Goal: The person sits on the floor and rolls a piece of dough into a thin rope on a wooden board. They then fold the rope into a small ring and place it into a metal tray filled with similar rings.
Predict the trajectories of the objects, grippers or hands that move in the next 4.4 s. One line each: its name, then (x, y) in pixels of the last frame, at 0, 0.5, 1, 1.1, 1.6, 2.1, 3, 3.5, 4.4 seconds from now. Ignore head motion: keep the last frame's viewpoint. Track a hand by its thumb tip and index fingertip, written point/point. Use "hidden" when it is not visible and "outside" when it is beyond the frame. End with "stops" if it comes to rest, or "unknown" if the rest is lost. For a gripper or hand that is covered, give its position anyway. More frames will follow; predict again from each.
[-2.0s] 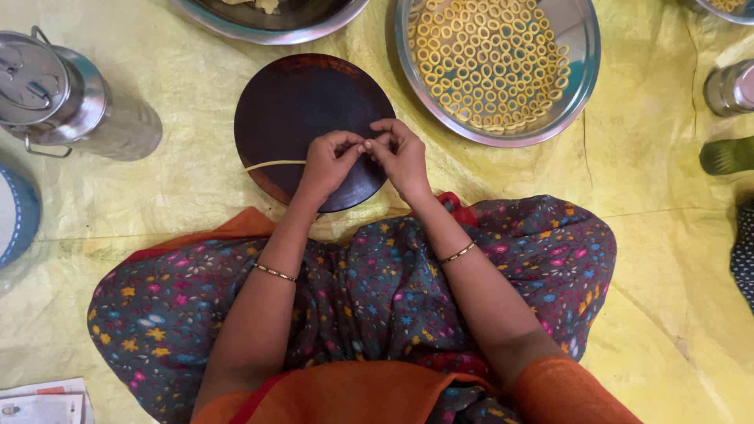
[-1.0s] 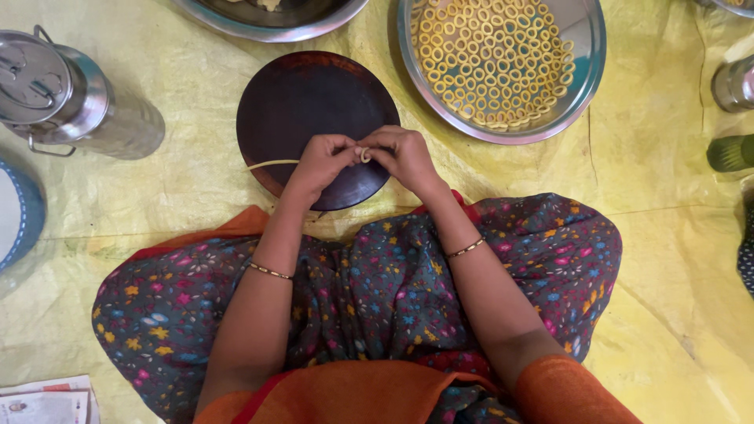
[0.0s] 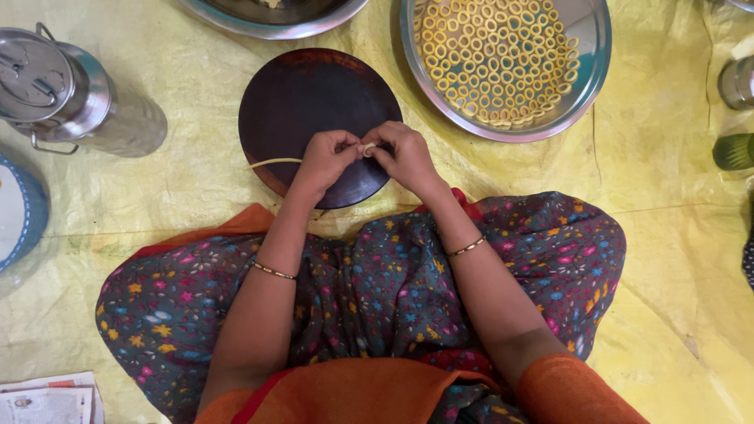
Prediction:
small dough ring: (368, 150) (379, 133) (368, 141) (370, 142) (368, 142) (360, 136) (354, 149) (340, 162) (335, 153)
round steel tray of dough rings: (505, 45) (505, 45) (505, 45) (505, 45) (505, 45) (505, 45) (496, 48) (491, 48) (479, 48)
left hand: (362, 148)/(365, 149) (353, 142)/(345, 120) (365, 142)/(362, 136) (368, 145)/(365, 140) (368, 143)/(372, 144) (356, 138)/(363, 136) (344, 138)/(351, 149) (332, 147)/(336, 157) (333, 162)/(335, 155)
right hand: (368, 150)/(367, 143) (377, 139)/(380, 117) (373, 148)/(371, 114) (376, 146)/(374, 115) (380, 137)/(376, 115) (400, 132)/(404, 118) (455, 133)/(457, 124) (458, 148)/(453, 137) (383, 153)/(383, 148)

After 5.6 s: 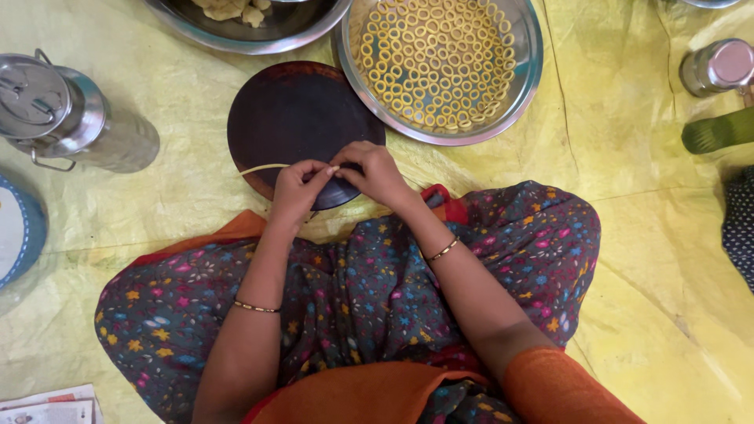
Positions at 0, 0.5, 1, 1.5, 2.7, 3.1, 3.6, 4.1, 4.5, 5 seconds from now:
thin dough rope: (283, 166) (283, 166) (283, 166) (283, 166) (283, 166) (295, 172) (308, 165) (311, 153) (315, 155) (308, 163)
small dough ring: (335, 170) (431, 106) (445, 121) hidden hidden hidden hidden hidden hidden hidden
left hand: (331, 170)/(334, 171) (324, 164)/(322, 154) (319, 165)/(315, 155) (273, 139)/(300, 139) (208, 150)/(253, 131) (244, 147)/(239, 139) (316, 177)/(312, 151) (316, 158)/(314, 157) (320, 158)/(323, 155) (319, 157)/(323, 158)
right hand: (339, 174)/(337, 164) (427, 107)/(427, 101) (448, 125)/(445, 124) (427, 105)/(431, 91) (302, 215)/(295, 209) (349, 163)/(340, 145) (350, 157)/(348, 150) (349, 150)/(343, 136) (331, 157)/(328, 140) (331, 148)/(331, 137)

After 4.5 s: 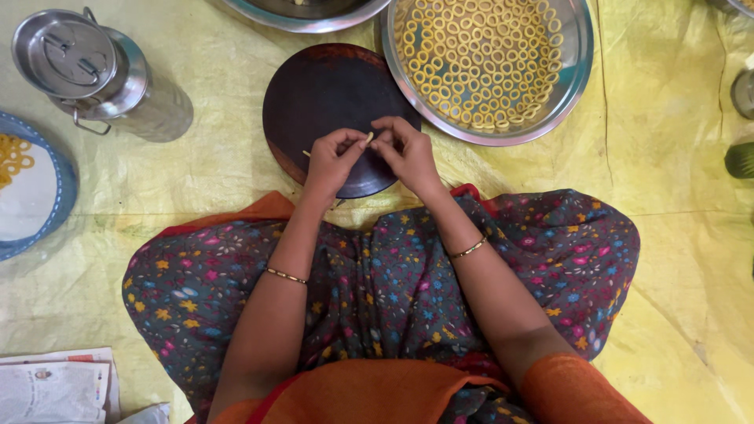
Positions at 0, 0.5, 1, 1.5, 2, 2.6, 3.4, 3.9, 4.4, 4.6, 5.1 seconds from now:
thin dough rope: (365, 140) (362, 147) (359, 156) (353, 168) stops
small dough ring: hidden (369, 144) (367, 148) (377, 140) (374, 151) (371, 146) (359, 135) (355, 144) (356, 136) stops
left hand: (365, 143)/(367, 141) (365, 143)/(369, 144) (361, 144)/(364, 148) (356, 140)/(355, 140) (372, 150)/(371, 138) (363, 141)/(366, 146) (355, 134)/(361, 133) (351, 133)/(359, 139) (344, 129)/(356, 134) stops
right hand: (376, 144)/(376, 126) (378, 135)/(378, 124) (369, 151)/(364, 137) (378, 139)/(376, 130) (380, 135)/(372, 124) (376, 143)/(375, 124) (375, 140)/(371, 132) (369, 146)/(367, 136) stops

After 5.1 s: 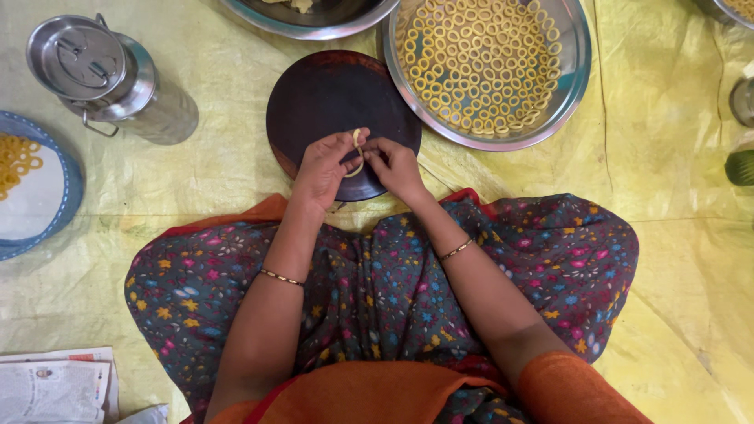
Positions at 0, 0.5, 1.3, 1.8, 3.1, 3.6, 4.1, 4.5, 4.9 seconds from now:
left hand: (347, 136)/(355, 140) (342, 130)/(352, 137) (353, 139)/(360, 140) (354, 137)/(359, 144) (360, 145)/(362, 145) (351, 141)/(361, 149) (355, 145)/(361, 148) (343, 133)/(350, 140) (345, 136)/(352, 136)

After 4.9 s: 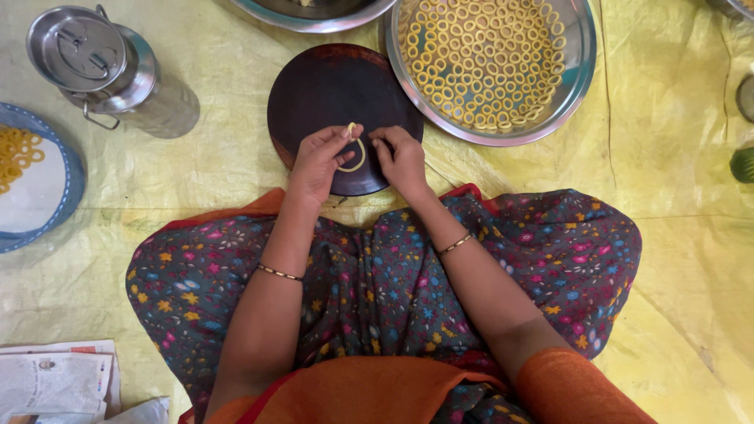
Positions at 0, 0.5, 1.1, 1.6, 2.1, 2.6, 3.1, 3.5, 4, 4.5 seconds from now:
left hand: (346, 131)/(353, 131) (346, 130)/(355, 134) (348, 134)/(362, 134) (347, 130)/(363, 140) (361, 146)/(362, 139) (364, 141)/(362, 138) (364, 146)/(365, 143) (360, 143)/(357, 136) (360, 135)/(357, 136) (346, 128)/(359, 130)

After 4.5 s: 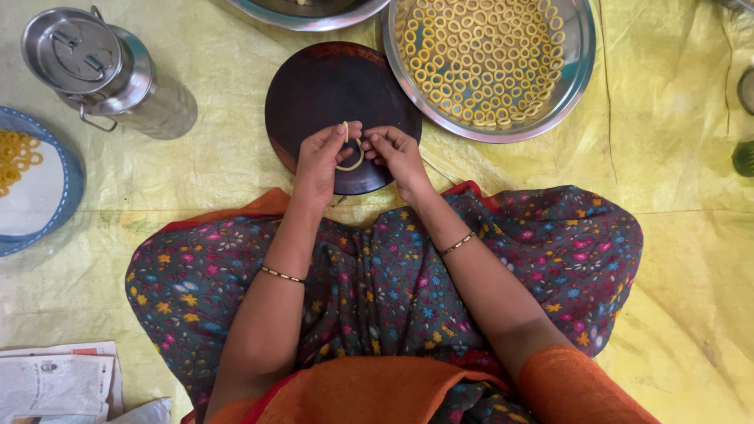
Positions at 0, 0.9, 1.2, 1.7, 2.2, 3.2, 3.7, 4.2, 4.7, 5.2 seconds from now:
small dough ring: (345, 132) (365, 142) (375, 140) (470, 93) (380, 128) (480, 116) hidden hidden hidden hidden
left hand: (342, 127)/(355, 128) (354, 134)/(352, 132) (342, 130)/(343, 128) (345, 133)/(346, 130) (361, 137)/(365, 131) (359, 136)/(361, 132) (351, 135)/(354, 128) (316, 118)/(319, 113) (328, 131)/(323, 121) (337, 145)/(330, 129)
right hand: (374, 135)/(365, 136) (383, 133)/(369, 137) (384, 134)/(378, 133) (470, 93)/(467, 91) (393, 127)/(384, 121) (480, 117)/(479, 111) (484, 119)/(477, 116) (379, 139)/(361, 133) (377, 139)/(367, 133) (376, 136)/(372, 133)

